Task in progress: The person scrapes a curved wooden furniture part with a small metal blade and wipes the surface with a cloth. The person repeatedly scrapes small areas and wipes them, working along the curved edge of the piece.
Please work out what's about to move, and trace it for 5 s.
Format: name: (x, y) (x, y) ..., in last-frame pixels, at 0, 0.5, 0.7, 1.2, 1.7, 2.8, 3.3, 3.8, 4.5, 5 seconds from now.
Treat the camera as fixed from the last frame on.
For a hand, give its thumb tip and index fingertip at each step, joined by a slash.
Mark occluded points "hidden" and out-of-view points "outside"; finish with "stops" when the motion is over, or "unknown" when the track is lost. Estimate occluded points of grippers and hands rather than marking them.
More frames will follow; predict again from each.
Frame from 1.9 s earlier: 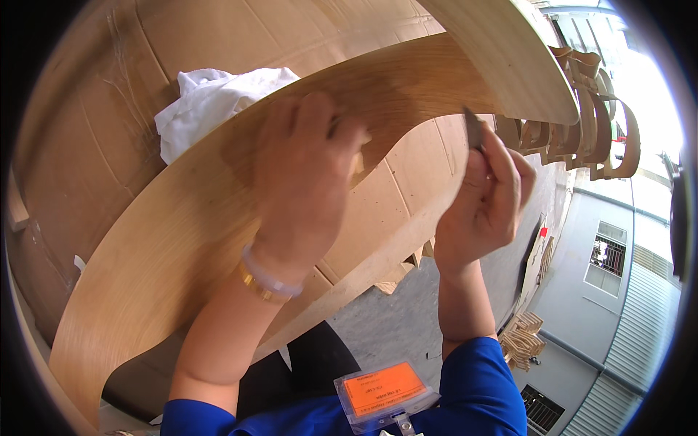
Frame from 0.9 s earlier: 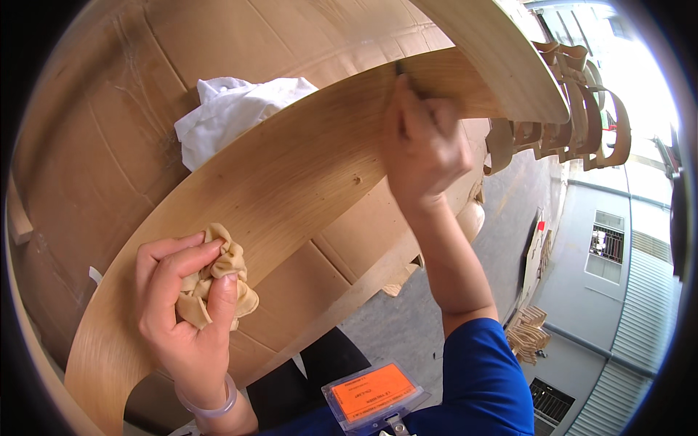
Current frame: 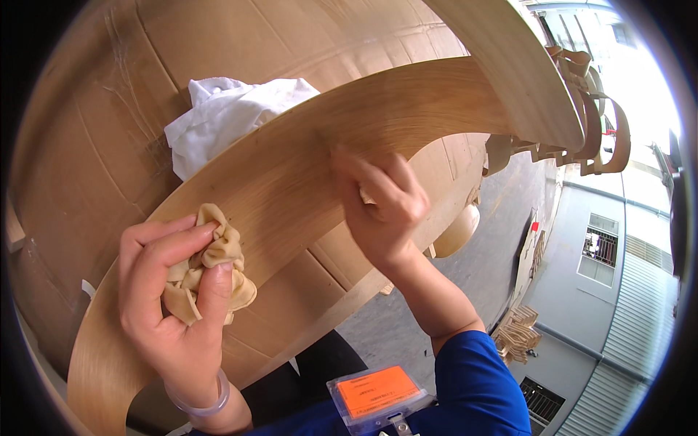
small metal blade: (333, 147) (419, 129) (376, 159) (363, 176) (394, 168) (448, 209) (404, 174) (393, 167) (374, 176) (377, 178)
crumpled beige cloth: (212, 267) (221, 259) (228, 254) (239, 253) (244, 254) (312, 216) (296, 227) (221, 272) (170, 250) (152, 245)
left hand: (216, 263)/(199, 232) (229, 255)/(210, 222) (234, 250)/(215, 217) (242, 252)/(227, 217) (246, 252)/(230, 219) (315, 215)/(332, 194) (281, 241)/(293, 221) (218, 263)/(201, 242) (133, 262)/(136, 197) (134, 259)/(118, 214)
right hand: (363, 159)/(359, 153) (411, 159)/(415, 143) (396, 172)/(393, 159) (376, 189)/(372, 184) (389, 190)/(389, 183) (444, 223)/(451, 213) (414, 192)/(421, 181) (392, 189)/(395, 188) (379, 199)/(378, 186) (376, 205)/(378, 200)

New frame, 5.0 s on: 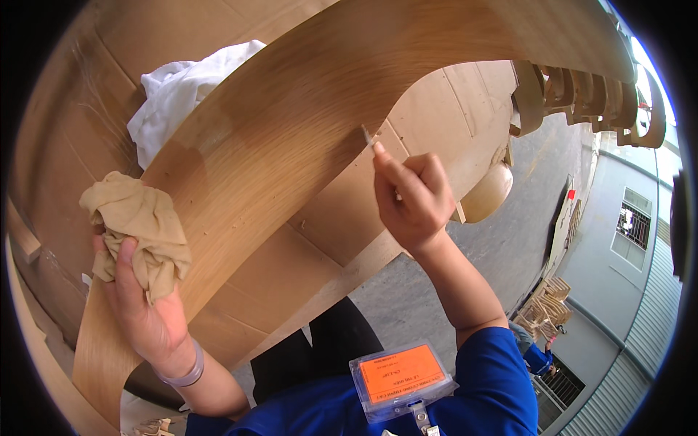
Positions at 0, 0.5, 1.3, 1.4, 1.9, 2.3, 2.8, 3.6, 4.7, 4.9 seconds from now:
small metal blade: (368, 136) (339, 133) (384, 84) (307, 142) (382, 111) (333, 164) (335, 160) (438, 173) (345, 152) (362, 137)
crumpled beige cloth: (138, 232) (146, 234) (136, 238) (134, 235) (129, 233) (130, 233) (149, 210) (307, 151) (187, 251) (183, 249)
left hand: (118, 249)/(108, 210) (132, 247)/(111, 206) (130, 250)/(104, 206) (127, 246)/(100, 202) (121, 245)/(98, 202) (122, 250)/(96, 207) (166, 209)/(131, 170) (298, 166)/(320, 136) (192, 247)/(177, 222) (190, 244)/(175, 221)
right hand: (371, 167)/(369, 162) (357, 154)/(347, 151) (372, 131)/(360, 120) (340, 158)/(322, 155) (384, 143)/(377, 136) (353, 178)/(344, 178) (366, 173)/(352, 160) (432, 191)/(445, 177) (369, 163)/(362, 152) (376, 161)/(370, 146)

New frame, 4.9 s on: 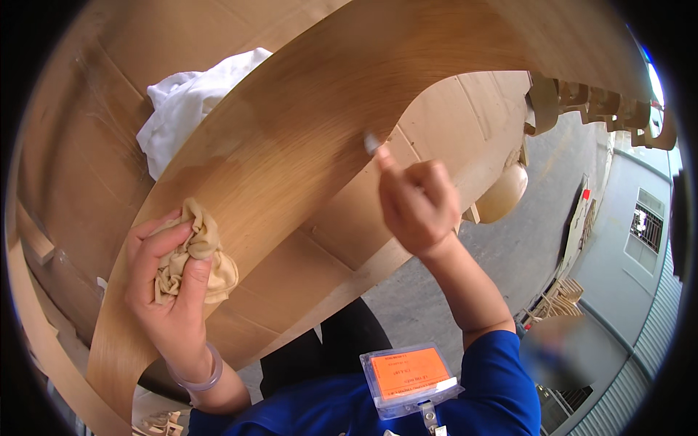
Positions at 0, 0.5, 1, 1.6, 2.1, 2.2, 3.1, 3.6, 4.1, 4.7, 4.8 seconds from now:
small metal blade: (372, 143) (389, 127) (339, 158) (360, 154) (340, 171) (381, 135) (456, 148) (448, 150) (395, 130) (382, 138) (359, 157)
crumpled beige cloth: (196, 255) (203, 253) (203, 248) (204, 252) (219, 249) (220, 249) (420, 86) (405, 108) (251, 236) (212, 251) (215, 249)
left hand: (202, 250)/(187, 229) (210, 251)/(194, 225) (211, 244)/(196, 218) (216, 251)/(202, 222) (226, 249)/(215, 221) (228, 250)/(218, 222) (400, 103)/(414, 82) (379, 133)/(394, 121) (246, 252)/(247, 232) (222, 243)/(209, 222) (222, 243)/(210, 220)
right hand: (386, 166)/(380, 153) (402, 146)/(402, 142) (367, 167)/(364, 153) (387, 166)/(380, 161) (365, 183)/(352, 183) (388, 166)/(380, 155) (441, 165)/(458, 153) (442, 169)/(453, 157) (407, 153)/(407, 142) (387, 170)/(386, 161) (381, 175)/(371, 165)

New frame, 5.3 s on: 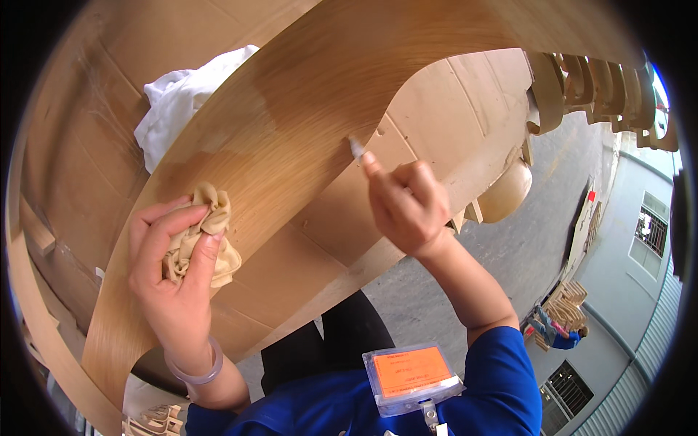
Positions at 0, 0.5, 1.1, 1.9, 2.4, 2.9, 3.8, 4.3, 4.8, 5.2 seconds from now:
small metal blade: (357, 148) (351, 150) (346, 225) (382, 117) (358, 148) (347, 157) (361, 149) (352, 155) (356, 156) (417, 167)
crumpled beige cloth: (203, 239) (201, 235) (229, 218) (208, 252) (203, 256) (192, 247) (189, 245) (195, 239) (201, 230) (369, 119)
left hand: (210, 232)/(198, 210) (206, 230)/(194, 208) (247, 207)/(222, 175) (210, 257)/(203, 234) (213, 252)/(195, 231) (200, 246)/(182, 223) (196, 243)/(179, 220) (201, 235)/(184, 211) (208, 225)/(192, 202) (348, 148)/(367, 116)
right hand: (373, 175)/(362, 157) (371, 169)/(362, 162) (357, 250)/(351, 229) (396, 142)/(391, 129) (383, 163)/(375, 149) (375, 170)/(363, 166) (378, 173)/(371, 156) (373, 177)/(362, 165) (381, 168)/(376, 160) (408, 183)/(418, 167)

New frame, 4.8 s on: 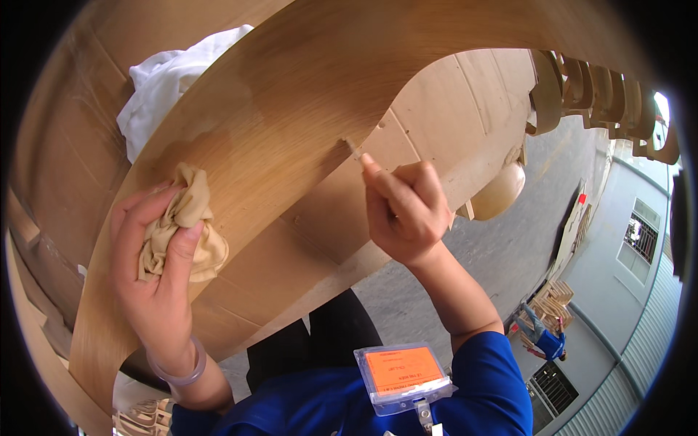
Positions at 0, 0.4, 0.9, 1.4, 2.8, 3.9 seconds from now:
small metal blade: (353, 148) (418, 163) (386, 110) (354, 122) (396, 105) (369, 131)
crumpled beige cloth: (184, 227) (372, 110) (211, 226) (200, 237) (155, 224) (140, 229)
left hand: (192, 221)/(175, 196) (346, 140)/(371, 106) (208, 242)/(206, 214) (204, 241)/(197, 212) (157, 225)/(143, 180) (141, 237)/(132, 193)
right hand: (380, 163)/(375, 154) (407, 180)/(419, 164) (400, 145)/(400, 126) (381, 140)/(375, 123) (408, 130)/(398, 118) (384, 151)/(376, 141)

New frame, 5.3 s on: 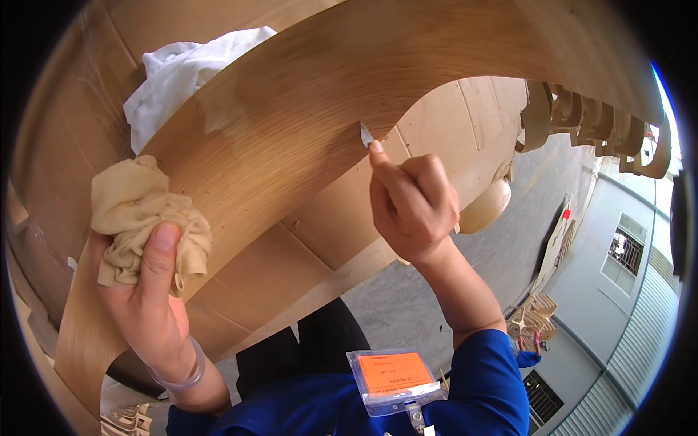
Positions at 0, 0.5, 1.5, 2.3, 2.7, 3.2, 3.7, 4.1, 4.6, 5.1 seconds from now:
small metal blade: (365, 135) (389, 114) (390, 127) (384, 139) (409, 118) (406, 149) (451, 196) (443, 201) (386, 135) (367, 145)
crumpled beige cloth: (149, 226) (153, 228) (143, 233) (151, 222) (181, 217) (247, 165) (320, 182) (426, 95) (203, 229) (158, 251)
left hand: (151, 229)/(133, 179) (153, 231)/(132, 181) (148, 243)/(133, 199) (159, 231)/(143, 180) (207, 220)/(171, 174) (275, 171)/(245, 112) (300, 198)/(312, 184) (382, 118)/(412, 96) (191, 250)/(189, 225) (168, 247)/(146, 225)
right hand: (388, 155)/(381, 142) (405, 136)/(398, 128) (417, 141)/(411, 134) (412, 152)/(410, 139) (419, 146)/(419, 136) (405, 170)/(409, 159) (443, 212)/(454, 205) (435, 216)/(445, 207) (390, 161)/(393, 145) (377, 169)/(373, 160)

